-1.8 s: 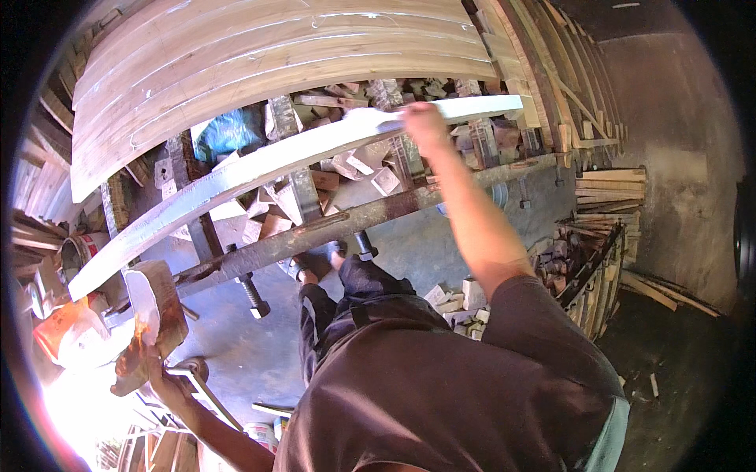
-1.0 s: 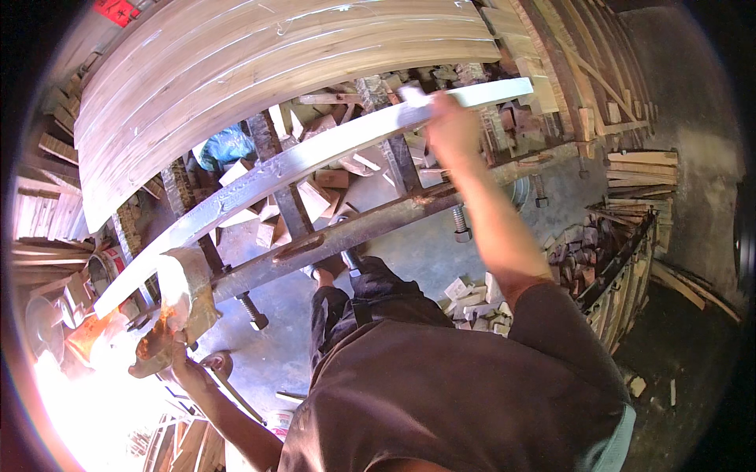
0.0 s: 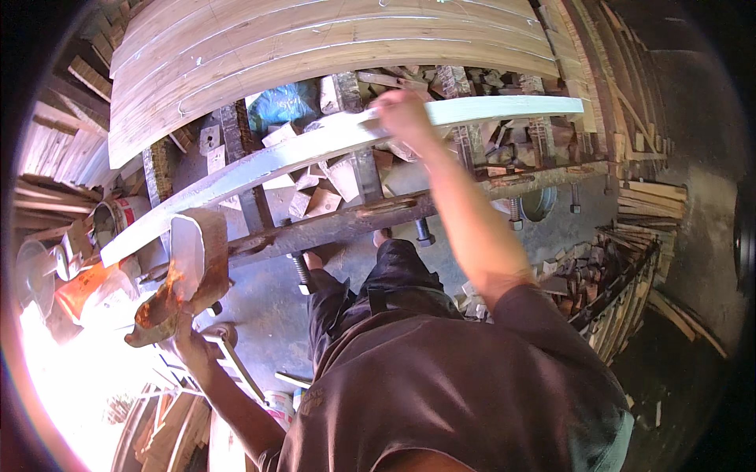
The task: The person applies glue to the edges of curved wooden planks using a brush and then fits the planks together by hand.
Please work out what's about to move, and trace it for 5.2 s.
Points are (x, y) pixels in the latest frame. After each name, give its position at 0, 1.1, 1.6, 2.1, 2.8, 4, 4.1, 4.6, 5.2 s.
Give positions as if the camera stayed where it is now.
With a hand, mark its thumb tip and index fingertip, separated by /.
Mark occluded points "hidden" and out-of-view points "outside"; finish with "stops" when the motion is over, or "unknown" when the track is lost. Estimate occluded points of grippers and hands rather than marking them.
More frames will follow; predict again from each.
cut plastic glue jug: (189, 271) (150, 283) (151, 279) (124, 296) (120, 302) (92, 288) (95, 292) (100, 296) (105, 322)
glue brush: (364, 117) (420, 121) (421, 124) (178, 207) (240, 171) (174, 209) (181, 206) (235, 175) (102, 249)
left hand: (181, 306)/(175, 294) (144, 316)/(128, 305) (143, 307)/(124, 295) (120, 322)/(111, 313) (116, 324)/(104, 316) (103, 300)/(81, 294) (102, 305)/(82, 301) (102, 312)/(88, 312) (110, 336)/(101, 339)
right hand: (373, 110)/(370, 115) (434, 122)/(429, 123) (442, 118)/(442, 119) (188, 197)/(195, 199) (258, 164)/(259, 155) (185, 206)/(183, 201) (193, 207)/(185, 196) (250, 176)/(252, 173) (103, 240)/(103, 236)

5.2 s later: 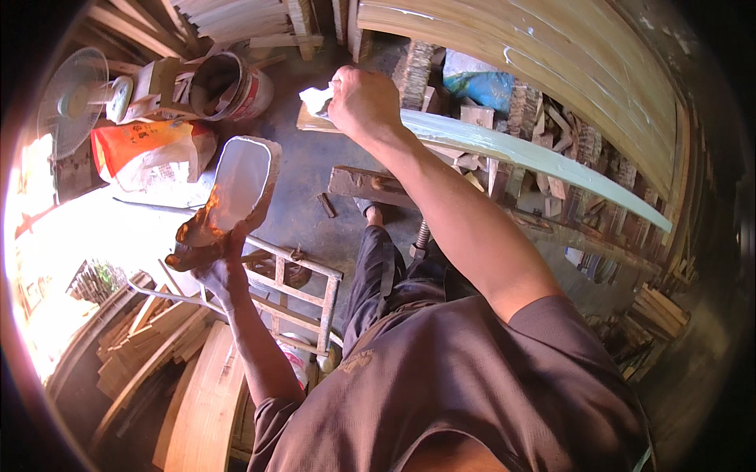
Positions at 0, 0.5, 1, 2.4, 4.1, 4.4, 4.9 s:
cut plastic glue jug: (233, 201) (231, 204) (238, 202) (361, 179) (219, 181) (210, 175) (222, 181)
glue brush: (324, 99) (336, 120) (549, 174) (634, 202) (534, 157) (453, 148) (382, 115)
left hand: (239, 227)/(200, 224) (236, 225)/(207, 216) (237, 223)/(201, 215) (351, 210)/(305, 182) (216, 202)/(182, 195) (209, 197)/(171, 188) (217, 205)/(184, 194)
right hand: (342, 90)/(339, 84) (359, 126)/(356, 121) (574, 181)/(573, 179) (633, 208)/(633, 204) (550, 190)/(550, 179) (468, 175)/(474, 160) (406, 134)/(395, 117)

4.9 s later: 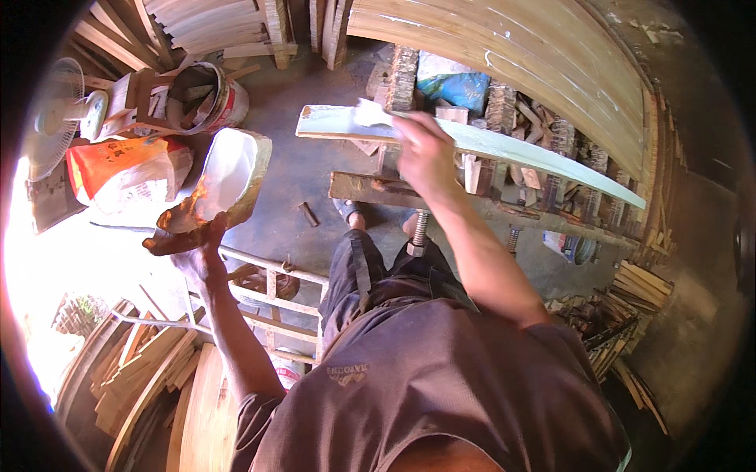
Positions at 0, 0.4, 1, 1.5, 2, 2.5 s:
cut plastic glue jug: (221, 191) (215, 205) (221, 205) (356, 222) (491, 205) (591, 250)
glue brush: (384, 118) (394, 120) (531, 168) (514, 120) (535, 213) (612, 278)
left hand: (218, 217)/(179, 207) (214, 227)/(179, 220) (220, 227)/(185, 218) (353, 270)/(304, 245) (472, 232)/(465, 200) (582, 265)/(590, 243)
right hand: (407, 135)/(397, 120) (414, 140)/(402, 121) (547, 190)/(544, 178) (522, 137)/(520, 123) (528, 238)/(538, 230) (603, 290)/(614, 279)

